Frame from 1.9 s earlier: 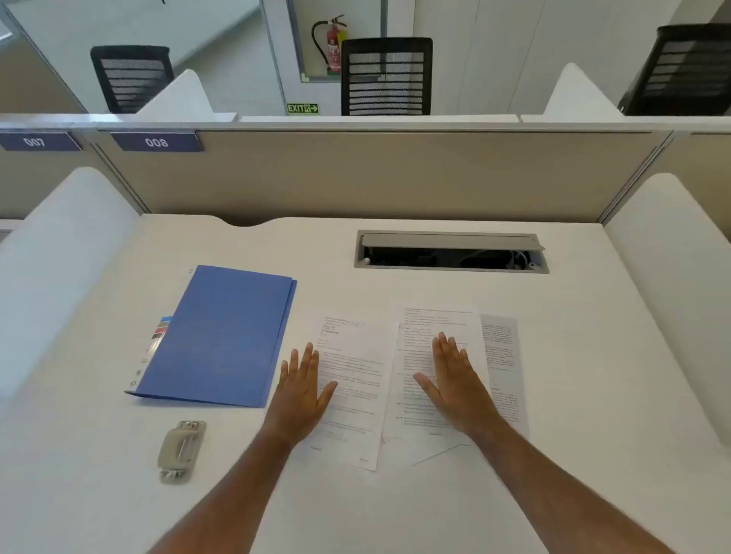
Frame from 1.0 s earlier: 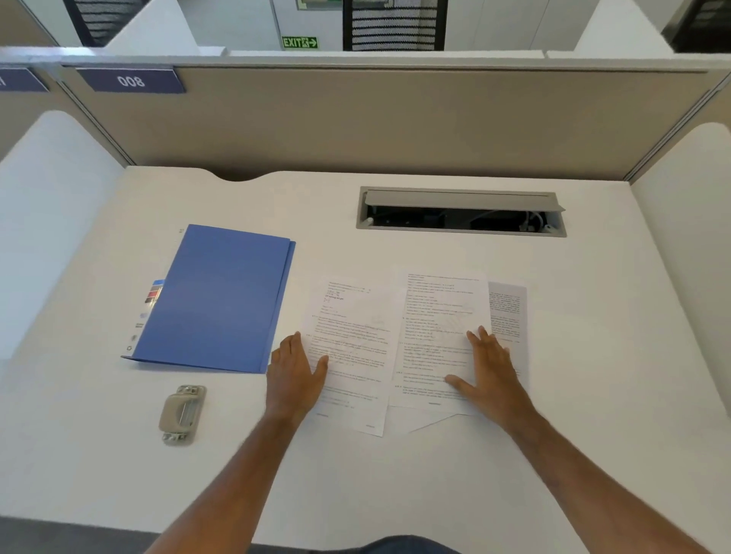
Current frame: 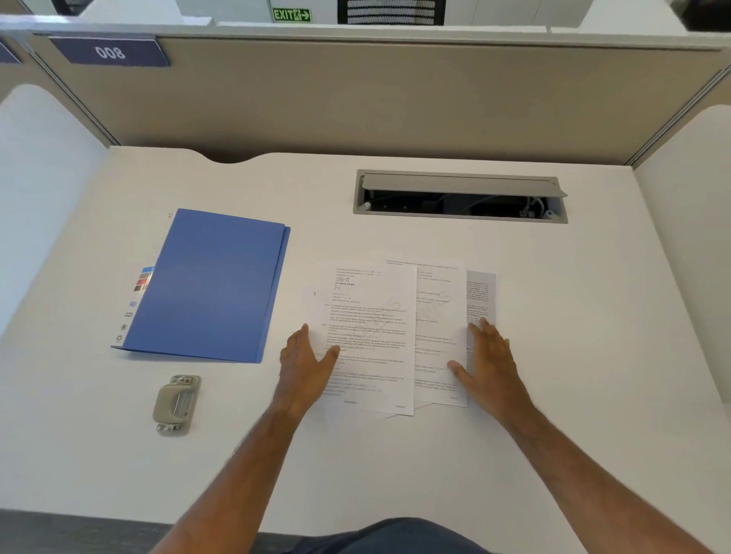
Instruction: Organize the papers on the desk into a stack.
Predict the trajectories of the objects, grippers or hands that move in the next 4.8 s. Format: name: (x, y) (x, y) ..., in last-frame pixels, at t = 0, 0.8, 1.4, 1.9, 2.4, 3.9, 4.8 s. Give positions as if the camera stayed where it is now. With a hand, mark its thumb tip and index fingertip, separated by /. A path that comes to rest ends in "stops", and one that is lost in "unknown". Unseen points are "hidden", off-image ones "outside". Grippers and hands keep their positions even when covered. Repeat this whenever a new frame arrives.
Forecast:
stack of printed white papers: (400, 339) (396, 341) (399, 336) (401, 336) (398, 334) (400, 311) (401, 309)
left hand: (338, 345)/(305, 324) (351, 341)/(327, 327) (356, 331)/(350, 335) (373, 336)/(371, 338) (379, 339)/(370, 328) (357, 327)/(354, 308) (360, 319)/(345, 285)
right hand: (452, 361)/(474, 326) (429, 364)/(465, 329) (410, 374)/(450, 331) (410, 372)/(450, 330) (410, 373)/(444, 331) (441, 314)/(451, 300) (434, 306)/(452, 292)

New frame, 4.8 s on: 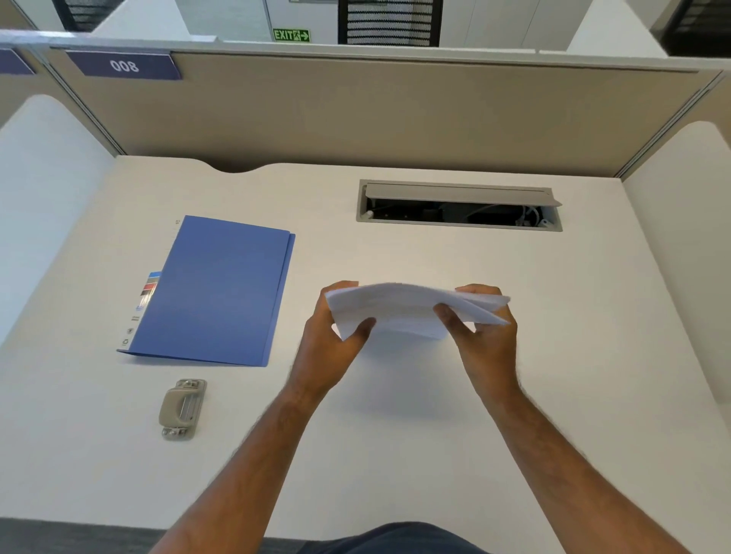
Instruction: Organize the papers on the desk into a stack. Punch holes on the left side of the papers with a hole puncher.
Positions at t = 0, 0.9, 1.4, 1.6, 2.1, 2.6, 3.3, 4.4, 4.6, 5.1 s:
stack of printed white papers: (411, 308) (408, 319) (408, 322) (409, 322) (411, 324) (408, 347) (422, 329) (416, 376) (411, 376) (410, 382)
small grey hole puncher: (182, 409) (182, 409) (182, 409) (182, 409) (182, 409) (182, 409) (182, 409) (182, 409) (182, 409) (217, 409)
left hand: (371, 319)/(356, 286) (374, 324)/(376, 309) (375, 325)/(372, 307) (375, 325)/(373, 306) (379, 323)/(377, 308) (381, 339)/(375, 325) (388, 332)/(387, 315) (221, 366)/(216, 359) (182, 387)/(167, 383) (217, 390)/(217, 387)
right hand: (443, 305)/(459, 293) (432, 324)/(450, 301) (434, 331)/(447, 311) (433, 331)/(444, 315) (433, 324)/(439, 316) (429, 342)/(432, 331) (442, 339)/(449, 331) (439, 368)/(439, 360) (435, 369)/(433, 361) (433, 374)/(431, 368)

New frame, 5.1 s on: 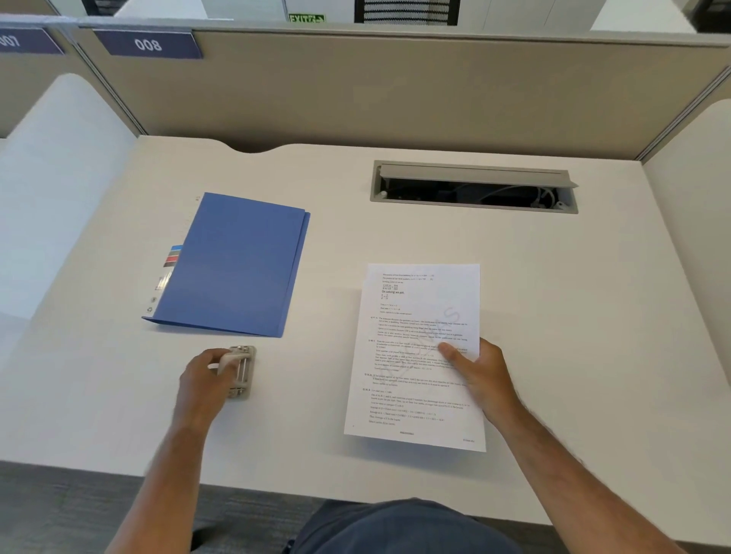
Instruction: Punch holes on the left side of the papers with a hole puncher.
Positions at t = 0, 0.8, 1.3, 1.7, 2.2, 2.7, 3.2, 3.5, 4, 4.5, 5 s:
stack of printed white papers: (419, 353) (430, 355) (426, 329) (419, 321) (417, 315) (411, 318) stops
small grey hole puncher: (234, 371) (344, 342) (360, 313) (358, 309) stops
left hand: (234, 356)/(233, 354) (347, 331)/(344, 325) (364, 303)/(360, 299) (365, 300)/(362, 297) (367, 299)/(363, 296) (368, 298)/(360, 295) (366, 300)/(357, 295) (367, 301)/(354, 294) (359, 287)/(349, 290) (354, 272)/(352, 281) (345, 275)/(354, 282)
right hand: (442, 346)/(441, 340) (453, 348)/(454, 340) (450, 325)/(450, 318) (440, 316)/(441, 310) (436, 310)/(439, 305) (431, 314)/(434, 309) stops

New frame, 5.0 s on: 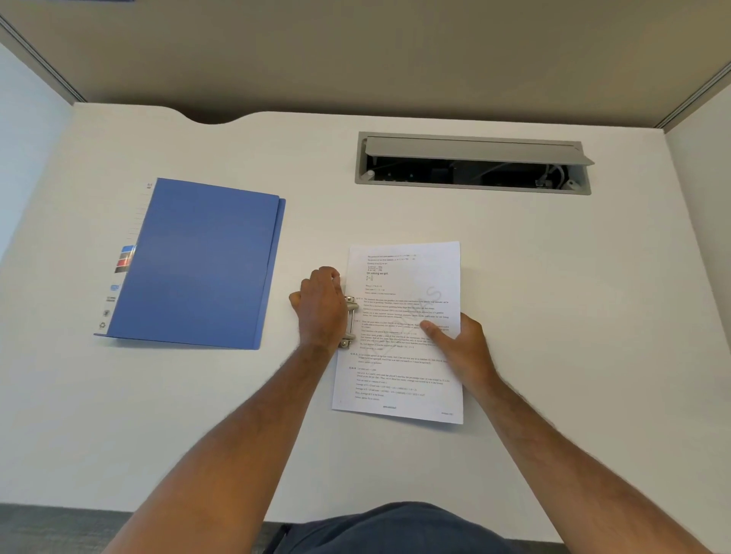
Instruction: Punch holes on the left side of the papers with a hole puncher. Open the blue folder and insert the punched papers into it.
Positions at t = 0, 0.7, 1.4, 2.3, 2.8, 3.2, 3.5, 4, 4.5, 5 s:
stack of printed white papers: (401, 329) (401, 331) (400, 330) (401, 329) (402, 330) (415, 343) (424, 356) (421, 367) (420, 370) (420, 372)
small grey hole puncher: (344, 322) (344, 320) (343, 317) (342, 321) (340, 323) (333, 344) (303, 377) (230, 423) (210, 435) (210, 435)
left hand: (328, 278)/(338, 284) (323, 282)/(333, 272) (323, 287)/(335, 278) (328, 286)/(340, 290) (353, 296)/(337, 287) (339, 317)/(327, 304) (310, 345)/(303, 332) (242, 382)/(237, 369) (231, 367)/(211, 348) (262, 333)/(237, 302)
right hand: (424, 323)/(427, 315) (424, 323)/(428, 315) (425, 323)/(428, 316) (424, 323)/(427, 314) (426, 324)/(429, 314) (439, 336)/(441, 326) (448, 350)/(451, 341) (444, 361)/(445, 349) (442, 365)/(444, 353) (443, 368)/(445, 356)

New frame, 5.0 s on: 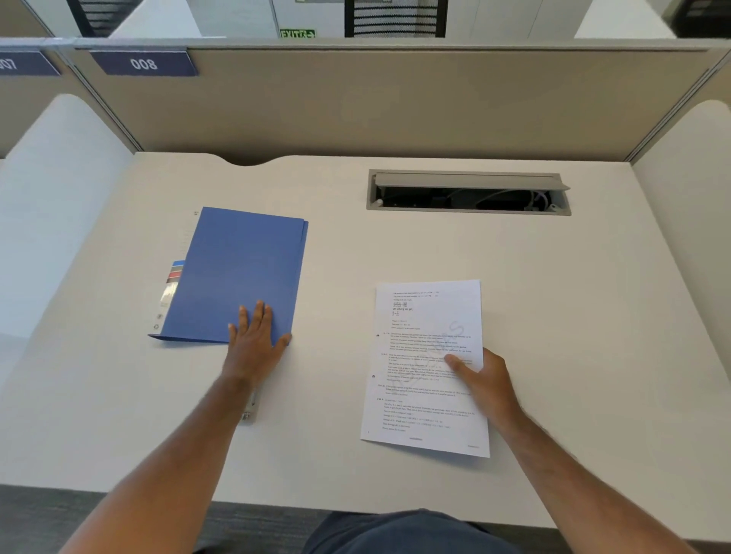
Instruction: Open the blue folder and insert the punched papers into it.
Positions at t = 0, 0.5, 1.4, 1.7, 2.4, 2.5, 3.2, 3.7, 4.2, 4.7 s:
stack of printed white papers: (427, 364) (436, 366) (474, 351) (473, 352) (490, 330) (508, 324) (456, 354) (455, 364) (449, 354) (441, 337)
blue ring binder folder: (235, 275) (281, 276) (373, 307) (399, 319) (406, 316) (402, 307) (340, 317) (351, 322) stops
left hand: (286, 335)/(264, 308) (337, 332)/(315, 303) (417, 390)/(421, 350) (437, 398)/(437, 381) (355, 375)/(356, 338) (348, 374)/(351, 337) (288, 349)/(297, 344) (292, 358)/(311, 357) (324, 373)/(336, 395) (378, 337)/(373, 327)
right hand: (448, 358)/(449, 349) (457, 359)/(459, 352) (495, 350)/(495, 345) (495, 352)/(495, 346) (510, 334)/(510, 328) (520, 326)/(518, 317) (479, 348)/(479, 342) (477, 358)/(478, 350) (470, 347)/(470, 338) (463, 330)/(465, 323)

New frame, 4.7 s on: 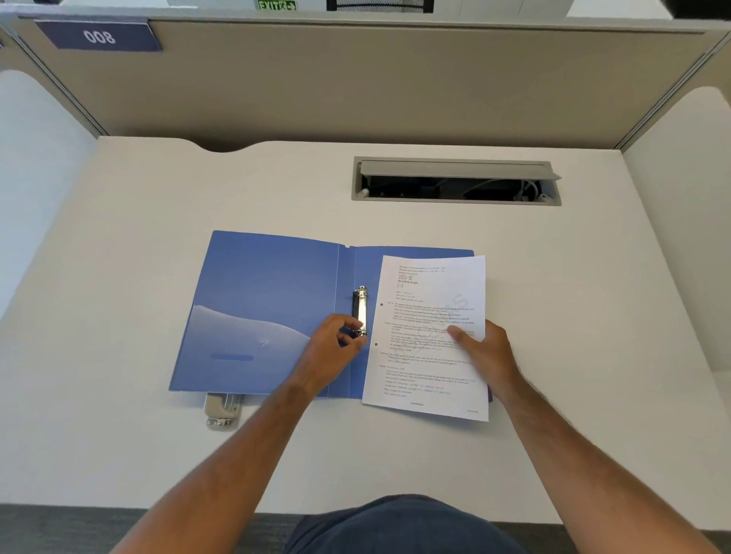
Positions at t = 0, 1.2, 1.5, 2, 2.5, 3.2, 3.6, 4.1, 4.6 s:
stack of printed white papers: (429, 335) (429, 337) (428, 337) (437, 330) (417, 307) (416, 308) (416, 305) (411, 301) (410, 304)
left hand: (364, 336)/(359, 326) (368, 331)/(368, 331) (367, 334)/(363, 326) (344, 340)/(337, 322) (355, 330)/(353, 318) (360, 337)/(359, 323) (363, 338)/(362, 322) (369, 341)/(360, 296) (371, 342)/(360, 290)
right hand: (452, 327)/(454, 321) (451, 330)/(452, 325) (450, 330)/(453, 325) (459, 324)/(460, 320) (440, 299)/(442, 292) (438, 299)/(441, 291) (437, 293)/(440, 285) (429, 287)/(433, 280) (430, 289)/(432, 282)

